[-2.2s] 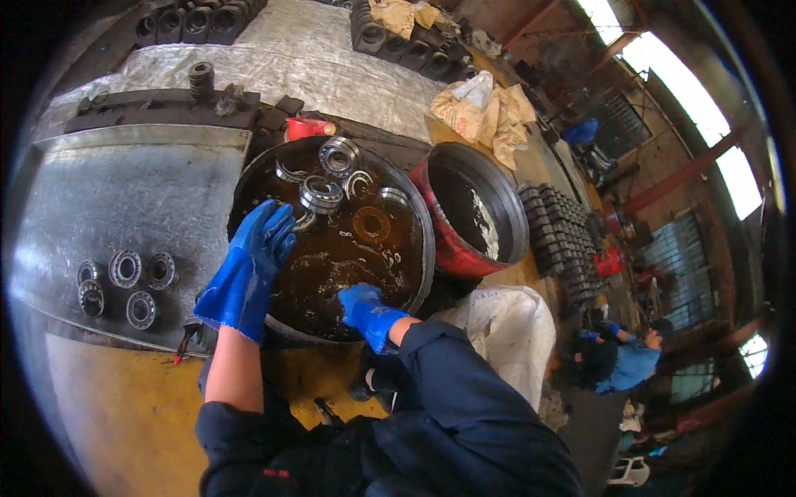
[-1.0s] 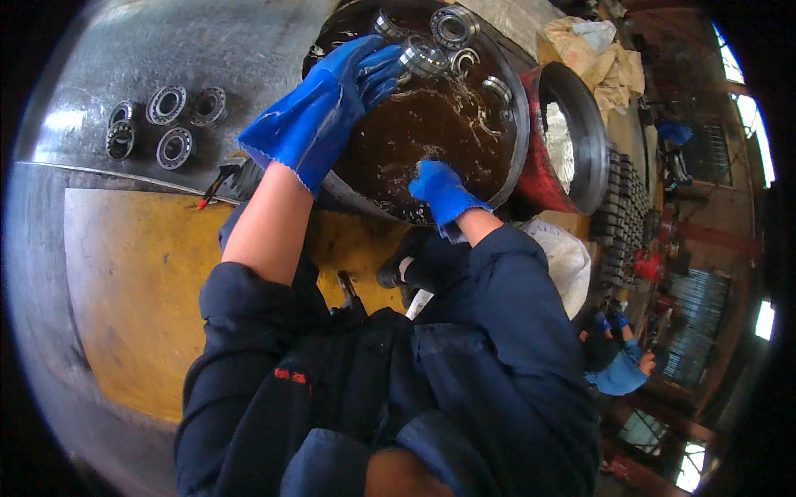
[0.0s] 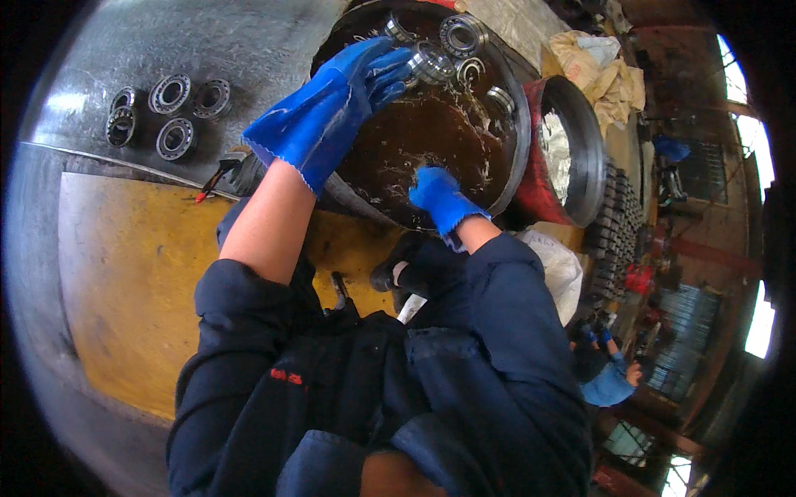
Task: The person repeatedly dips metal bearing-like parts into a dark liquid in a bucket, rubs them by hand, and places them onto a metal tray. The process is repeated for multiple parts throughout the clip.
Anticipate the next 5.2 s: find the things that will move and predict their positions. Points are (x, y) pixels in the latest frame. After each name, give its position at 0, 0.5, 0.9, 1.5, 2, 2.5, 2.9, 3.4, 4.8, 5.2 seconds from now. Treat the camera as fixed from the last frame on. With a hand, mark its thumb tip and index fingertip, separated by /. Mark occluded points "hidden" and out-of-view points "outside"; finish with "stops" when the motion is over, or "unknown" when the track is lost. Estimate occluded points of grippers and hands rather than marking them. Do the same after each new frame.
right hand: (407, 188)/(415, 176) (410, 198)/(412, 186) (407, 192)/(412, 185) (412, 207)/(411, 196) (411, 204)/(415, 192) (412, 201)/(410, 194) (408, 201)/(416, 191) (407, 197)/(414, 189) (404, 198)/(409, 191) (406, 193)/(410, 182)

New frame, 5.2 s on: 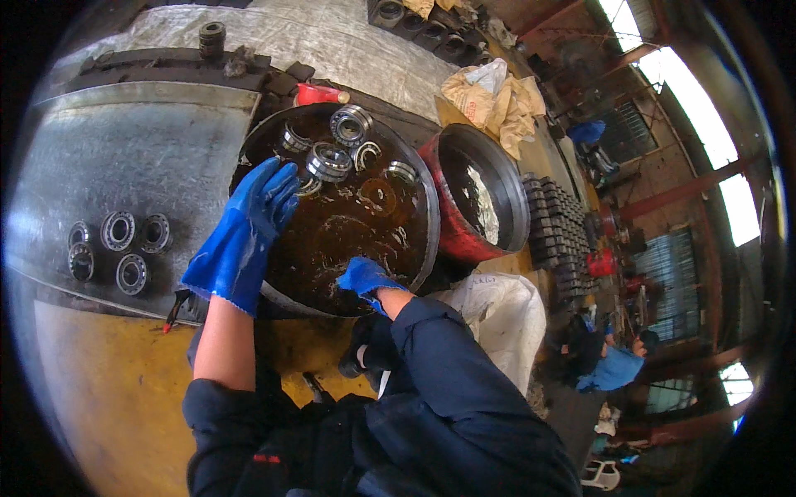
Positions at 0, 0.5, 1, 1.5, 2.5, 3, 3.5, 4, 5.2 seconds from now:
left hand: (259, 170)/(274, 159) (260, 170)/(276, 158) (262, 166)/(282, 156) (261, 166)/(282, 156) (261, 166)/(279, 154) (333, 213)/(335, 207) (311, 268)/(304, 255) (293, 274)/(288, 261) (305, 265)/(301, 253)
right hand: (341, 285)/(343, 273) (345, 283)/(347, 275) (342, 281)/(348, 271) (347, 282)/(351, 269) (344, 276)/(350, 267) (346, 280)/(352, 271) (328, 282)/(327, 267) (325, 292)/(322, 277) (352, 280)/(345, 266)

